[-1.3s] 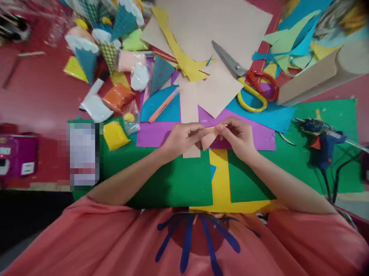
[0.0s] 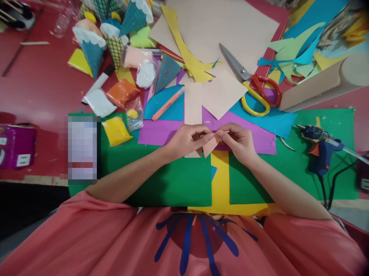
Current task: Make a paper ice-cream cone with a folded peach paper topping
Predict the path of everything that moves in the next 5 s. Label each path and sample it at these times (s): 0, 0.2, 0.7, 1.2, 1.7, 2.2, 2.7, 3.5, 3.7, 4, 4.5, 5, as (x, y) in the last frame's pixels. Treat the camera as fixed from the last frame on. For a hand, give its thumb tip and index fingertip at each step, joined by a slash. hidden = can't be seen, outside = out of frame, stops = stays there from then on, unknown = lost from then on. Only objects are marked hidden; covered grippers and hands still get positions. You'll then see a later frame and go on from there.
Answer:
small folded peach paper piece: (210, 144) (211, 143) (216, 136) (216, 132) (217, 139) (215, 135) (212, 137) (208, 134) (209, 133) (210, 135) (214, 132) (217, 134)
left hand: (216, 135)/(212, 140) (215, 133)/(207, 141) (213, 130)/(209, 139) (213, 134)/(207, 141) (209, 137)/(206, 143) (213, 133)/(213, 129) (210, 132)/(215, 130) (209, 121)/(201, 130) (210, 121)/(200, 130) (212, 122)/(200, 132) (228, 131)/(222, 137) (226, 134)/(221, 141)
right hand: (217, 131)/(217, 137) (219, 129)/(218, 135) (209, 138)/(212, 144) (214, 134)/(215, 139) (215, 133)/(216, 138) (217, 132)/(217, 134) (219, 128)/(219, 132) (222, 124)/(222, 131) (223, 122)/(224, 131) (219, 130)/(219, 130) (223, 125)/(226, 132) (228, 120)/(230, 133)

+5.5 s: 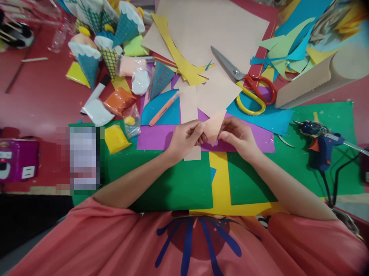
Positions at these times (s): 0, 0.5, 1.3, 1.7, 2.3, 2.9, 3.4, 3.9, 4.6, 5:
small folded peach paper piece: (214, 126) (216, 130) (217, 136) (216, 136) (215, 137) (218, 136) (217, 130) stops
left hand: (209, 123)/(204, 139) (213, 134)/(209, 135) (207, 132)/(205, 141) (204, 131)/(199, 142) (202, 133)/(203, 142) (211, 135)/(206, 141) (209, 135)/(203, 143) (219, 137)/(208, 148) (212, 133)/(210, 135) (215, 132)/(213, 130)
right hand: (220, 132)/(220, 128) (211, 137)/(210, 137) (209, 142)/(213, 149) (209, 143)/(208, 144) (207, 144)/(213, 148) (209, 141)/(211, 146) (215, 134)/(218, 141) (214, 135)/(214, 137) (219, 135)/(211, 134) (219, 131)/(220, 130)

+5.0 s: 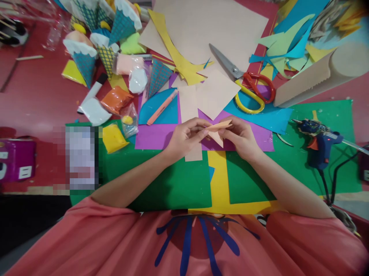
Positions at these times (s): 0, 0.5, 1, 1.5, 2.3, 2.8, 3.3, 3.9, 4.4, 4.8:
small folded peach paper piece: (218, 130) (221, 135) (219, 135) (214, 128) (214, 128) (211, 136) (212, 136) (214, 134) (209, 137) (210, 145)
left hand: (213, 131)/(211, 128) (213, 134)/(215, 131) (208, 134)/(212, 132) (206, 132)/(211, 127) (201, 120)/(204, 131) (212, 137)/(212, 134) (214, 135)/(211, 129) (218, 135)/(204, 142) (212, 133)/(204, 139) (213, 140)/(206, 145)
right hand: (218, 130)/(218, 129) (222, 130)/(222, 129) (222, 130)/(224, 133) (217, 131)/(219, 126) (217, 131)/(217, 125) (215, 134)/(213, 130) (216, 137)/(214, 132) (218, 138)/(216, 132) (217, 132)/(219, 135) (212, 139)/(214, 147)

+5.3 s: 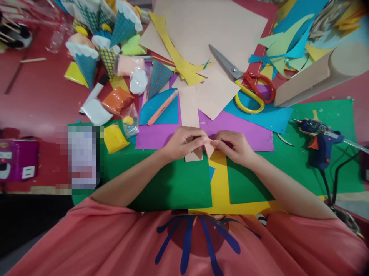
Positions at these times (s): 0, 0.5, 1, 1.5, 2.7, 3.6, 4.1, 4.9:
small folded peach paper piece: (209, 146) (188, 119) (182, 106) stops
peach paper square: (217, 92) (217, 94) (225, 106) (225, 106) (216, 123) (211, 130) (210, 135) (211, 132)
left hand: (210, 137)/(204, 147) (181, 105)/(180, 117) (198, 122)/(205, 119) (196, 128)/(206, 123) (216, 143)/(211, 107) (212, 129)/(213, 117) (215, 138)/(212, 114) (213, 131)/(207, 118)
right hand: (211, 142)/(218, 151) (212, 134)/(209, 122) (219, 132)/(214, 117) (216, 131)/(215, 128) (219, 137)/(214, 127) (215, 132)/(219, 109) (213, 133)/(216, 123) (215, 132)/(218, 135)

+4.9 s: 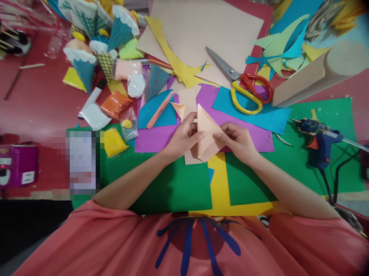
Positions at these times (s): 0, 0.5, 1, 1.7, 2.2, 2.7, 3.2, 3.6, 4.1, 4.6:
peach paper square: (209, 134) (209, 138) (214, 137) (214, 137) (214, 137) (214, 137) (216, 134) stops
left hand: (211, 133)/(205, 120) (207, 130)/(200, 119) (205, 125)/(199, 122) (205, 124)/(199, 122) (206, 124)/(200, 124) (206, 124)/(200, 125) (200, 121)/(196, 118) (200, 118)/(194, 117) (196, 115)/(192, 116) (199, 117)/(193, 114)
right hand: (213, 134)/(217, 137) (214, 134)/(217, 137) (218, 129)/(220, 134) (220, 128)/(222, 134) (220, 128)/(221, 134) (219, 129)/(221, 134) (223, 126)/(223, 132) (223, 125)/(224, 131) stops

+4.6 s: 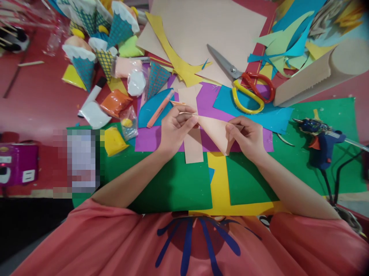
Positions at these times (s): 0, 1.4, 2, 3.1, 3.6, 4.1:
left hand: (199, 117)/(194, 113) (195, 114)/(190, 123) (209, 125)/(202, 133) (213, 128)/(198, 138) (213, 127)/(196, 137) (214, 128)/(194, 139)

